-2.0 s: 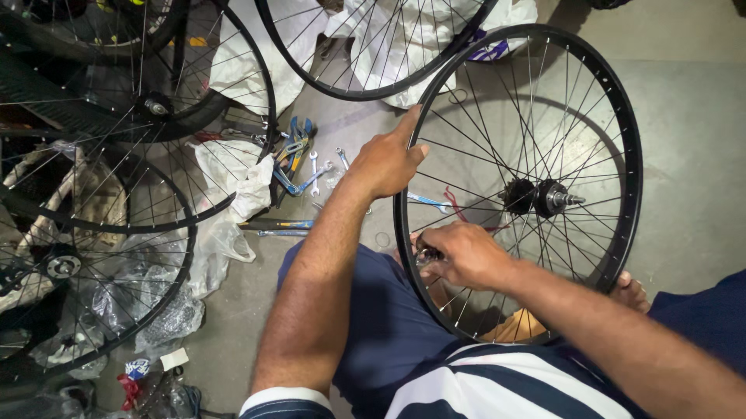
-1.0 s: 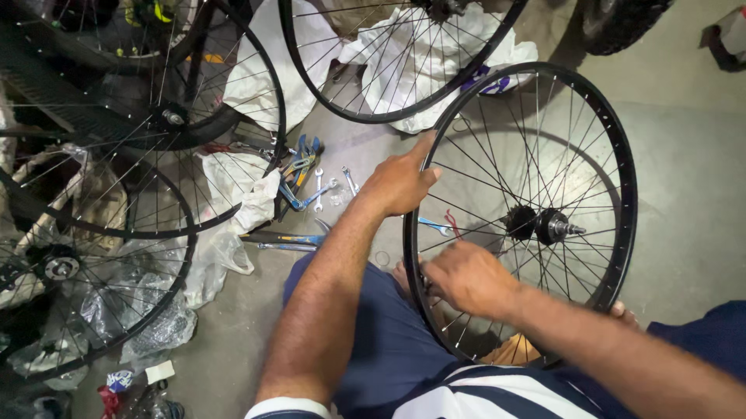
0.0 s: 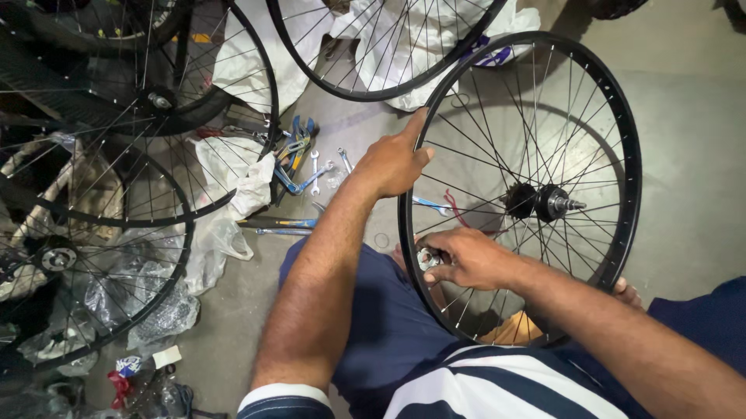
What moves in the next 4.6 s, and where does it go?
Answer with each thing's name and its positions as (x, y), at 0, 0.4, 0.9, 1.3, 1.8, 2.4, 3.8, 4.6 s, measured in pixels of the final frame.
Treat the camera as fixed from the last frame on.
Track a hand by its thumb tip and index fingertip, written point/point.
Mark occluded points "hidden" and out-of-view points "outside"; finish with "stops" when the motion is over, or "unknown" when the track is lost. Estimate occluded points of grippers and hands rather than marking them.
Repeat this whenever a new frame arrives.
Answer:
left hand: (428, 153)/(420, 106) (429, 152)/(420, 104) (430, 153)/(422, 105) (430, 153)/(422, 106) (429, 152)/(421, 105) (433, 154)/(423, 107) (419, 181)/(413, 109) (422, 181)/(418, 106)
right hand: (427, 282)/(419, 252) (428, 264)/(420, 247) (430, 264)/(419, 247) (421, 269)/(424, 260) (428, 272)/(417, 258) (430, 270)/(419, 244) (432, 257)/(430, 250) (432, 274)/(433, 251)

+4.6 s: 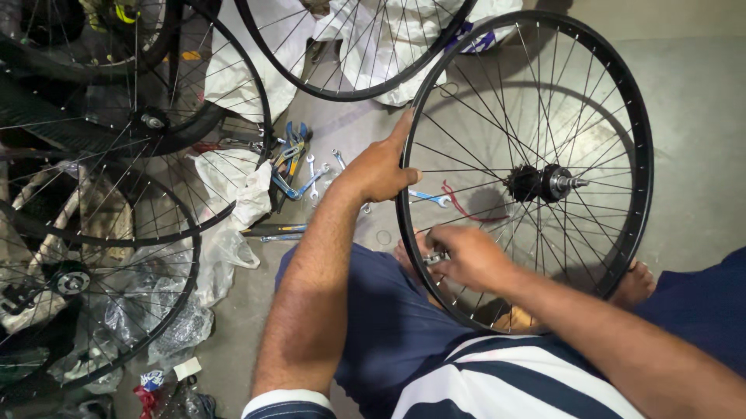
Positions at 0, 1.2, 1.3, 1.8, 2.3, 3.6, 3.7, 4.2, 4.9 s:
small round metal spoke wrench: (435, 256) (433, 256) (435, 258) (421, 252) (426, 243) stops
left hand: (419, 179)/(408, 104) (420, 177)/(412, 104) (420, 178)/(413, 106) (422, 138)/(412, 90) (416, 123)/(407, 88) (419, 135)/(411, 95) stops
right hand: (437, 272)/(436, 249) (439, 271)/(438, 257) (436, 272)/(447, 250) (421, 249)/(421, 239) (431, 251)/(426, 235) (427, 272)/(420, 245) (424, 272)/(421, 243) (426, 256)/(421, 240) (417, 253)/(427, 247)

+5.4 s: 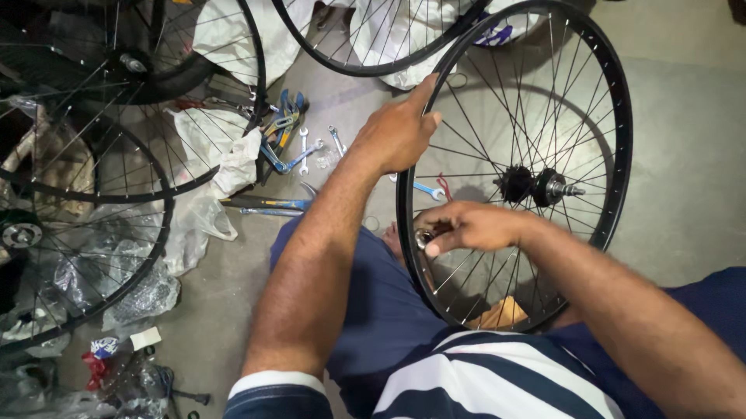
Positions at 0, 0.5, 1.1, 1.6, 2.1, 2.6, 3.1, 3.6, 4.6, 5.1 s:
right hand: (428, 256)/(415, 243) (422, 252)/(419, 219) (427, 260)/(425, 232) (435, 257)/(430, 238) (431, 259)/(422, 248) (436, 261)/(427, 242) (429, 259)/(428, 244) (430, 264)/(421, 245) (428, 252)/(431, 244) (428, 259)/(432, 234)

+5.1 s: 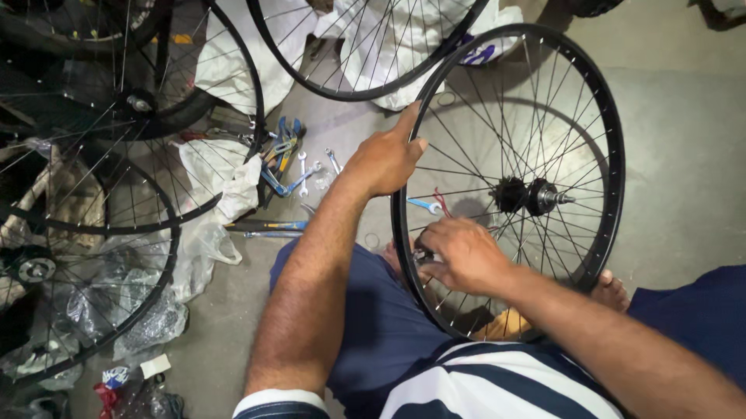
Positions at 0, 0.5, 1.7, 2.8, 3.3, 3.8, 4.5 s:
right hand: (425, 271)/(427, 247) (424, 275)/(415, 251) (428, 259)/(422, 245) (428, 265)/(413, 253) (430, 264)/(415, 254) (428, 268)/(416, 253) (426, 267)/(420, 250)

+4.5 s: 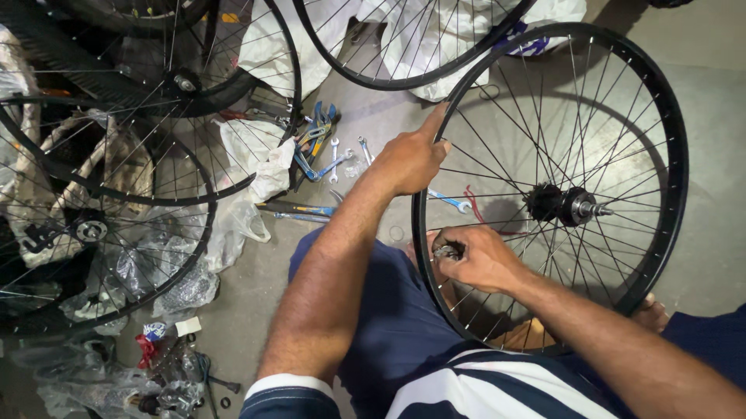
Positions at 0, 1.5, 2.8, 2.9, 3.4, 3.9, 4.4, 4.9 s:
left hand: (446, 146)/(441, 99) (447, 145)/(444, 97) (460, 139)/(457, 97) (460, 138)/(459, 97) (456, 141)/(452, 100) (455, 141)/(453, 99) (452, 136)/(449, 92) (455, 133)/(451, 92)
right hand: (444, 263)/(440, 245) (449, 262)/(444, 253) (453, 263)/(441, 251) (447, 269)/(439, 270) (454, 272)/(460, 257) (446, 278)/(440, 269) (449, 263)/(453, 247) (454, 260)/(455, 252)

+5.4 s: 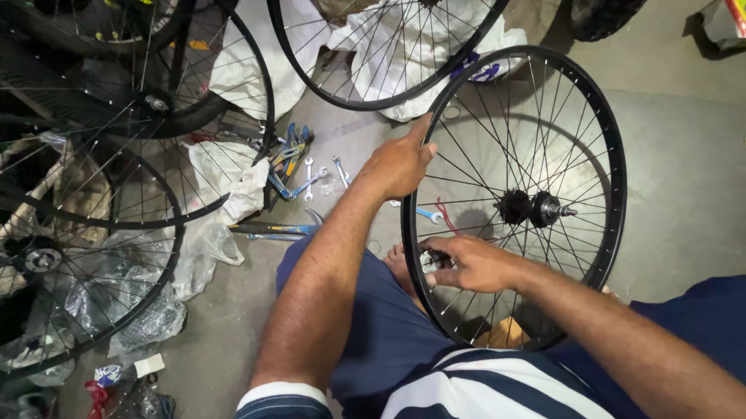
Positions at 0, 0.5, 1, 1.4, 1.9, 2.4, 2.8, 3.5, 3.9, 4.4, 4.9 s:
small round metal spoke wrench: (430, 261) (432, 259) (431, 262) (429, 261) (437, 290) (433, 240) (418, 247) stops
left hand: (432, 150)/(426, 112) (431, 149)/(426, 111) (433, 147)/(428, 109) (432, 148)/(426, 111) (443, 130)/(426, 94) (427, 149)/(422, 105) (427, 141)/(420, 110) (425, 142)/(419, 112) stops
right hand: (431, 282)/(419, 255) (438, 260)/(431, 247) (436, 269)/(439, 258) (431, 279)/(429, 251) (439, 298)/(438, 285) (435, 256)/(434, 242) (422, 256)/(427, 239) (426, 264)/(424, 250) (427, 269)/(425, 252) (425, 255)/(413, 236) (422, 256)/(417, 240)

